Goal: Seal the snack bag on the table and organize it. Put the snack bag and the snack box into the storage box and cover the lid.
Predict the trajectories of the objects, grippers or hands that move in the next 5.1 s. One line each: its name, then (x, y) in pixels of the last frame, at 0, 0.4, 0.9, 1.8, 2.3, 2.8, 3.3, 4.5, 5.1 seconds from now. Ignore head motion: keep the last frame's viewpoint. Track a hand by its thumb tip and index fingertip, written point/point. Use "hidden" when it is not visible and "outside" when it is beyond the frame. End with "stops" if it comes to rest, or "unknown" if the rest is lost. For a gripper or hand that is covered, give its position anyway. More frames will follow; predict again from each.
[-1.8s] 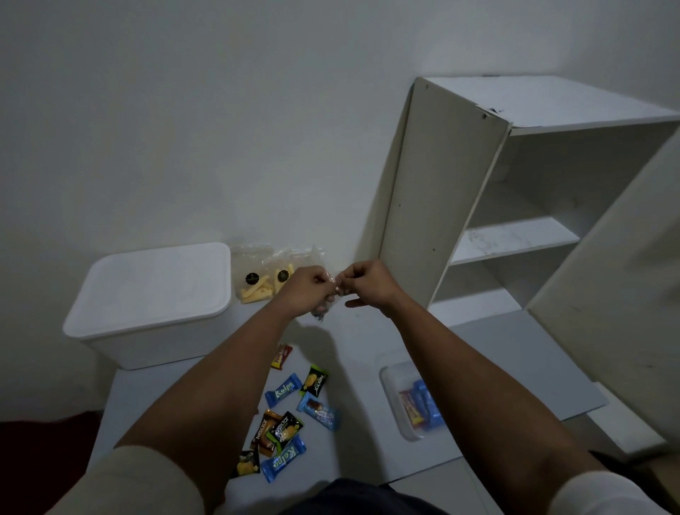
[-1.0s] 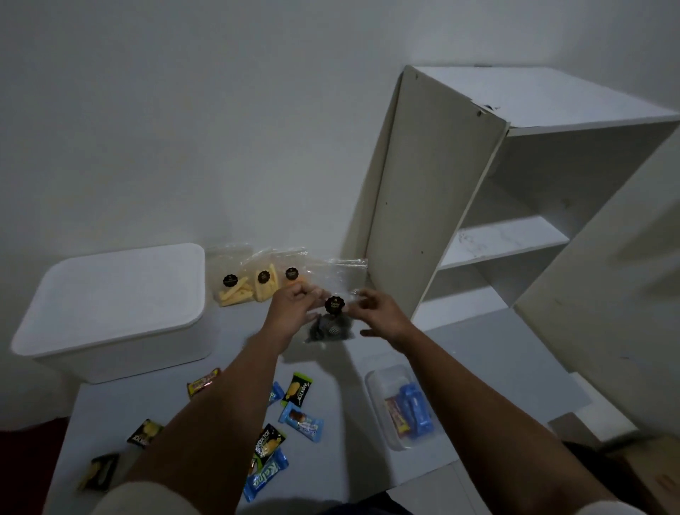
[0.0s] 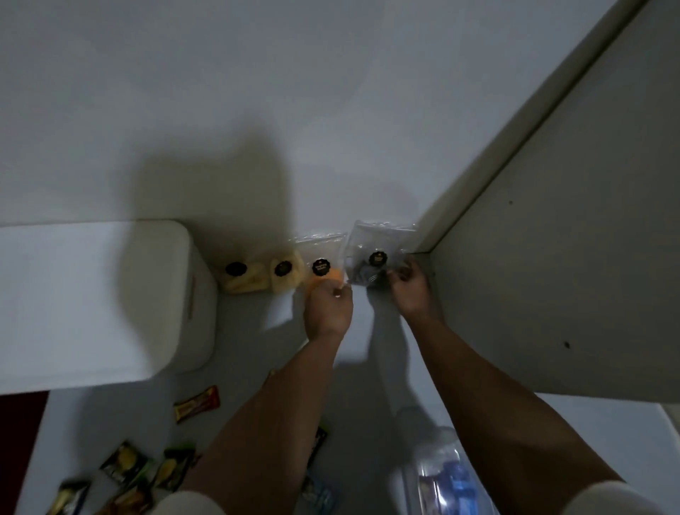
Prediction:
white storage box lid: (80, 303) (80, 303) (90, 297) (80, 270) (352, 352) (358, 348) (363, 349) (355, 352) (355, 352)
left hand: (345, 287)/(347, 295) (241, 286)/(247, 287) outside outside (261, 375)/(264, 347) (299, 382)/(280, 350) (285, 407)/(281, 375) (263, 287)/(236, 274) (251, 255)/(219, 257)
right hand: (389, 276)/(397, 264) (343, 299)/(341, 295) (159, 310)/(199, 299) (205, 291)/(211, 280) (438, 373)/(435, 379) (431, 352)/(436, 361) (427, 358)/(436, 360) (285, 294)/(290, 296) (299, 261)/(309, 262)

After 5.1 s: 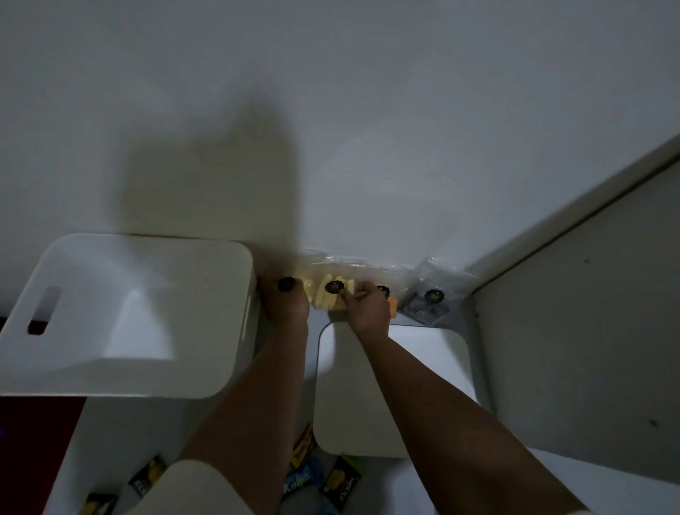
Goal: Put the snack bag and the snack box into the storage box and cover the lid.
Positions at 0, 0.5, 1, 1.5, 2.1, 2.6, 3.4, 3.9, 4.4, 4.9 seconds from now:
clear bag of dark snacks: (432, 297) (432, 297) (432, 297) (432, 297) (432, 297) (432, 297) (434, 295) (420, 283) (202, 268) (200, 289)
clear bag of orange snacks: (387, 294) (387, 294) (387, 294) (387, 294) (387, 294) (387, 294) (384, 293) (344, 280) (120, 280) (154, 290)
clear bag of yellow snack sticks: (289, 285) (307, 293) (170, 273) (135, 284) (134, 284) (126, 288) stops
clear bag of yellow snack sticks: (335, 288) (351, 288) (242, 263) (169, 279) (167, 294) (175, 294) stops
left hand: (296, 279)/(263, 277) (282, 290)/(286, 294) (89, 282)/(110, 287) (77, 286)/(89, 286) (111, 288)/(86, 286) (197, 275)/(202, 266) (370, 290)/(365, 295) (313, 275)/(319, 279) (80, 282)/(97, 278) (125, 301)/(138, 297)
right hand: (344, 291)/(352, 292) (359, 291)/(381, 307) (259, 269)/(272, 276) (189, 286)/(191, 282) (184, 299)/(208, 295) (284, 296)/(271, 289) (440, 300)/(448, 299) (440, 292)/(435, 296) (233, 272)/(226, 267) (213, 289)/(222, 289)

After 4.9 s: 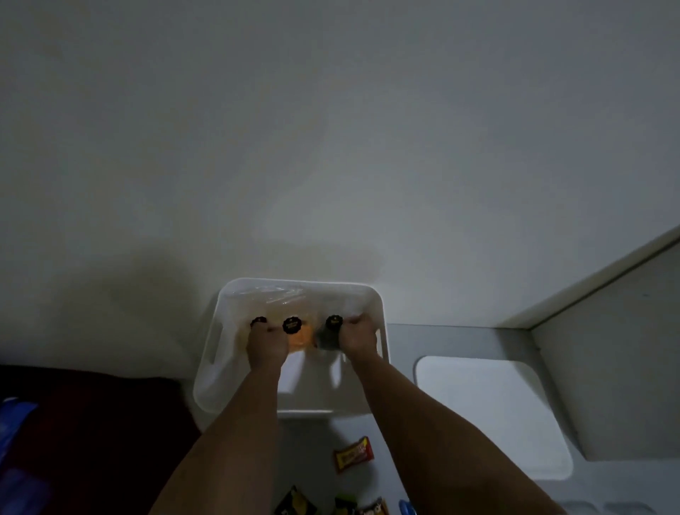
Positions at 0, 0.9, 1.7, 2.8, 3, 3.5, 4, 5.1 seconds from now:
clear bag of orange snacks: (294, 326) (288, 341) stops
clear tub of blue and red snacks: hidden hidden outside outside (535, 490) (352, 365) (338, 374) hidden
clear tub of light blue snacks: outside outside outside outside outside (371, 360) (337, 359) (344, 364)
left hand: (272, 335)/(279, 333) (378, 343)/(383, 329) outside outside outside (359, 334)/(346, 352) (324, 376)/(316, 378) outside/(270, 505)
right hand: (346, 324)/(347, 325) (445, 357)/(433, 349) outside outside (618, 506)/(593, 471) (396, 335)/(394, 311) (316, 377)/(345, 339) outside/(503, 513)

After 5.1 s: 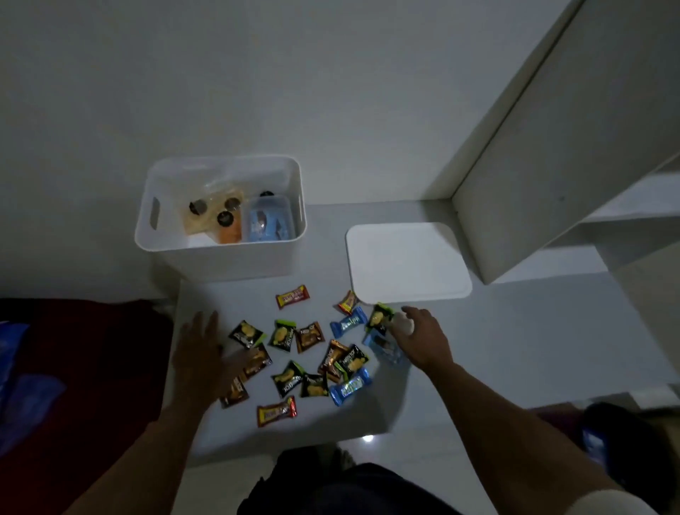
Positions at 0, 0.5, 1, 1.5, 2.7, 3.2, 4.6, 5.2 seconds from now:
bunch of black, brown and red snack packets: (260, 374) (279, 376) (287, 376) (302, 366) (315, 365) (269, 238) (198, 234) (198, 234)
bunch of blue and black snack packets: (356, 359) (350, 362) (343, 361) (342, 355) (350, 345) (334, 225) (227, 236) (227, 236)
blue Kalpa snack bar: (347, 323) (347, 323) (347, 323) (347, 323) (347, 323) (347, 323) (347, 323) (312, 345)
left hand: (253, 347)/(216, 319) (313, 434)/(273, 356) (313, 407)/(287, 360) (312, 377)/(299, 362) (317, 376)/(312, 367) (272, 251)/(263, 245) (286, 328)/(262, 293) (300, 333)/(285, 297)
right hand: (387, 322)/(402, 310) (345, 407)/(356, 329) (329, 391)/(331, 360) (328, 371)/(335, 354) (343, 360)/(340, 343) (324, 249)/(330, 240) (358, 286)/(357, 279) (300, 378)/(308, 312)

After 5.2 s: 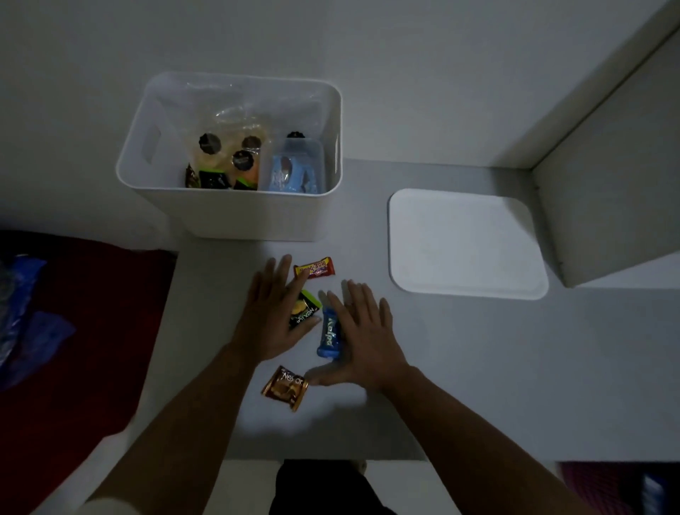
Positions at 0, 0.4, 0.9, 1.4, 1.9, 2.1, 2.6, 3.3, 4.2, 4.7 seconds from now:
white storage box lid: (465, 243) (465, 243) (465, 243) (465, 243) (465, 243) (465, 243) (465, 243) (465, 243) (469, 225) (445, 134)
red and yellow snack bar: (314, 269) (314, 269) (314, 269) (295, 276) (345, 309) (324, 237) (175, 68) hidden hidden hidden
brown snack packet: (286, 388) (286, 388) (286, 388) (322, 343) (394, 300) (402, 234) (239, 95) hidden hidden hidden
blue Kalpa snack bar: (330, 333) (339, 313) hidden hidden hidden hidden hidden hidden hidden hidden
black and green snack packet: (303, 308) (293, 296) hidden hidden hidden hidden hidden hidden hidden hidden
left hand: (317, 318)/(304, 270) (289, 307)/(290, 285) (266, 314)/(282, 280) (293, 307)/(293, 300) (350, 317)/(349, 308) (336, 249)/(329, 240) (201, 76)/(199, 84) (416, 113)/(413, 119) (426, 190)/(408, 197) (362, 90)/(350, 89)
right hand: (311, 376)/(331, 293) (334, 330)/(328, 320) (314, 335)/(311, 325) (320, 357)/(329, 331) (381, 307)/(383, 297) (387, 245)/(384, 231) (239, 82)/(242, 80) (458, 145)/(460, 144) (536, 235)/(536, 248) (543, 156)/(531, 169)

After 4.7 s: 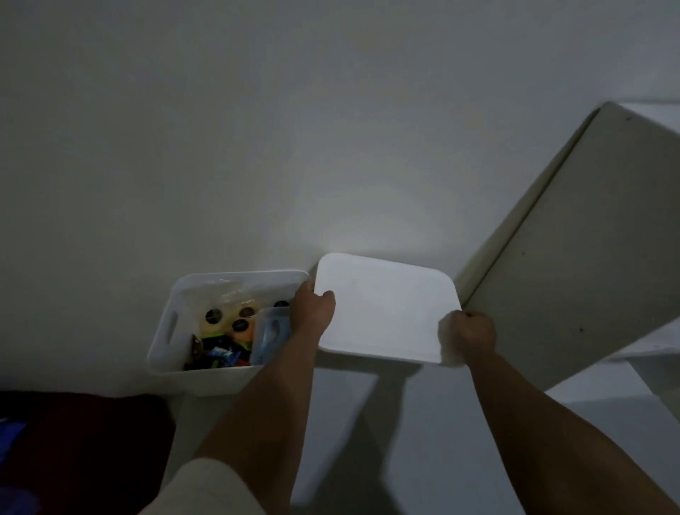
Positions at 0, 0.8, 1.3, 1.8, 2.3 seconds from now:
white storage box lid: (387, 309) (237, 314) stops
left hand: (326, 293)/(319, 287) (152, 317)/(166, 303) (158, 309)/(163, 299) (161, 316)/(163, 306) (163, 315)/(164, 313)
right hand: (454, 320)/(450, 327) (313, 312)/(317, 310) (314, 311)/(315, 308) stops

